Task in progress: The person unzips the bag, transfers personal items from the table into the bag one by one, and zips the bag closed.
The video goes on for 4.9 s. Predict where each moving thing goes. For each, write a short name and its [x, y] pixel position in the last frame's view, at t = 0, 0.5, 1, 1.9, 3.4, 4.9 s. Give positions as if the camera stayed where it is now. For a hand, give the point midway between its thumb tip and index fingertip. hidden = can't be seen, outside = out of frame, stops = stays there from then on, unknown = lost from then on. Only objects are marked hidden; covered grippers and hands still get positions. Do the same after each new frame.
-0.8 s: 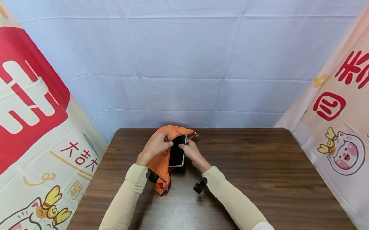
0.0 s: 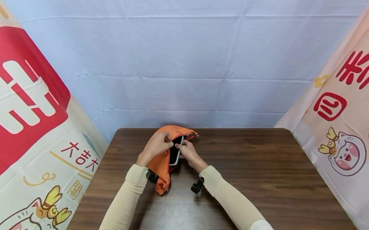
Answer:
left hand: [176, 143] [176, 143] [176, 143] [177, 144] [177, 148] [154, 164]
right hand: [181, 144] [179, 144] [179, 146] [177, 146] [185, 144] [194, 130]

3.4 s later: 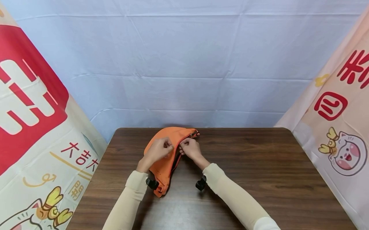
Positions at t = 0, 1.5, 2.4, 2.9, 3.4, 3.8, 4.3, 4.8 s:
orange zippered waist bag: [167, 155] [165, 153] [165, 152] [167, 152] [170, 148] [175, 145] [181, 143] [186, 141]
left hand: [177, 147] [154, 164] [161, 166] [160, 163] [157, 158] [160, 153] [163, 147] [168, 143]
right hand: [184, 144] [194, 130] [195, 133] [200, 135] [205, 137] [211, 139] [216, 142] [221, 146]

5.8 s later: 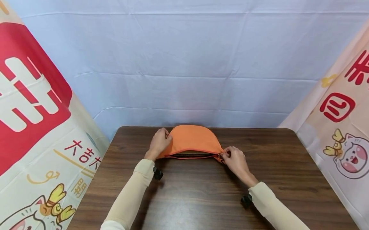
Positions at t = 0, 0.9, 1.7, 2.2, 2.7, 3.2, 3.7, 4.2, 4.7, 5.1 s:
left hand: [174, 136] [214, 150] [221, 155] [220, 153] [220, 151] [220, 152] [219, 154] [216, 154] [214, 154] [212, 154]

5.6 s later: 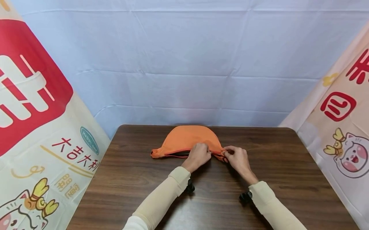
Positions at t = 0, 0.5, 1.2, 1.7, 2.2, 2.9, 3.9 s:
left hand: [211, 153] [209, 153] [202, 153] [197, 153] [192, 153] [185, 152] [174, 153]

